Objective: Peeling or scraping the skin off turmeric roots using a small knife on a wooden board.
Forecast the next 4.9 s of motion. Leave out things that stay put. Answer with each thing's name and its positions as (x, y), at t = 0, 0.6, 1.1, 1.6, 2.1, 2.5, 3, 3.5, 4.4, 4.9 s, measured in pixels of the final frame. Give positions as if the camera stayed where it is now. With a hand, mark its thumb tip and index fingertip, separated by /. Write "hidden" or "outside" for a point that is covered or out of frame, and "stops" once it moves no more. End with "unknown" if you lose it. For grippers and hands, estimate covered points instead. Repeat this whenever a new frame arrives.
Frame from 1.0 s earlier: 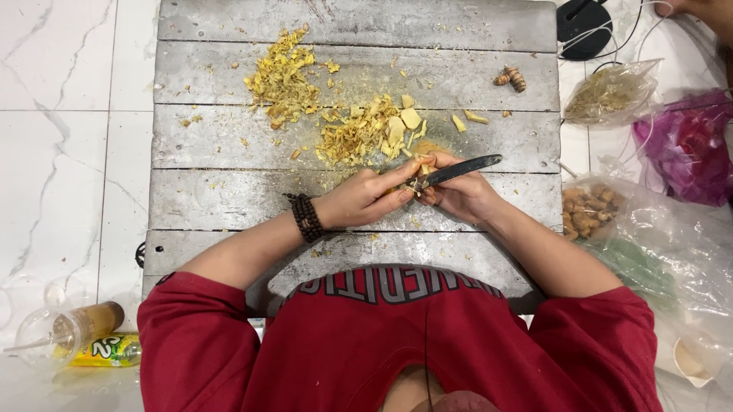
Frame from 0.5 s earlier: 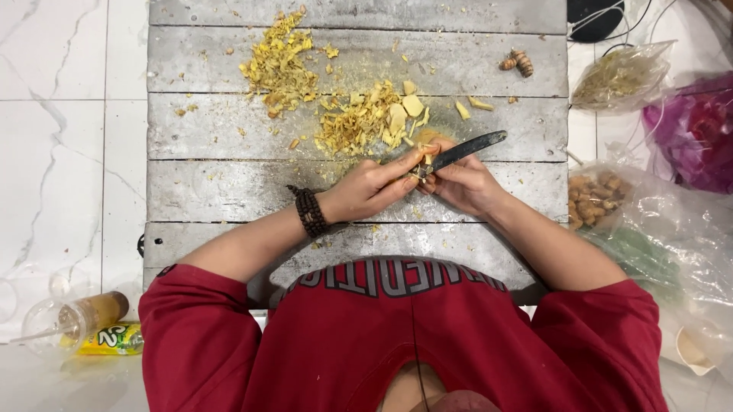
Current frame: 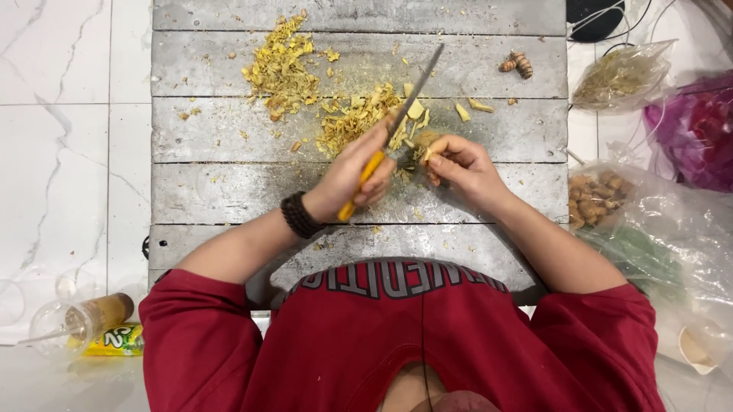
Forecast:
knife with yellow handle: (393, 129) (367, 195) (379, 183) (411, 135) (403, 154) (405, 156) (407, 150) (407, 130) (408, 151) (405, 142)
slim pale yellow root piece: (462, 112) (462, 112) (457, 106) (424, 141) (412, 139) (412, 144) (411, 139) (413, 143) (413, 138) (412, 135)
left hand: (381, 128)/(407, 116) (364, 214)/(402, 167) (357, 197)/(393, 175) (391, 152)/(408, 130) (402, 163)/(409, 128) (395, 166)/(412, 131) (396, 158)/(412, 131) (387, 147)/(403, 129) (396, 162)/(412, 131) (398, 158)/(411, 135)
right hand: (429, 159)/(424, 160) (474, 117)/(472, 110) (465, 109)/(467, 110) (432, 144)/(429, 131) (419, 156)/(414, 135) (416, 156)/(414, 141) (417, 155)/(414, 146) (420, 150)/(416, 138) (421, 155)/(419, 143) (421, 149)/(417, 136)

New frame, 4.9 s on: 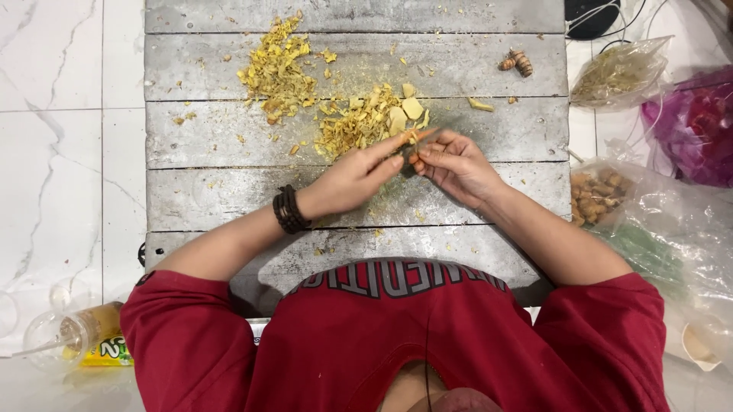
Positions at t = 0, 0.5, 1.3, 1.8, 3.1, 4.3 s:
knife with yellow handle: (407, 144) (411, 144) (409, 163) (412, 160) (413, 165) (386, 135)
left hand: (400, 160)/(412, 137) (395, 160)/(411, 133) (395, 169)/(409, 137) (400, 169)/(416, 137) (400, 175)/(417, 141) (386, 140)/(391, 110)
right hand: (422, 151)/(418, 138) (416, 154)/(418, 145) (423, 156)/(417, 142) (423, 162)/(420, 143) (428, 150)/(419, 143) (420, 156)/(414, 154)

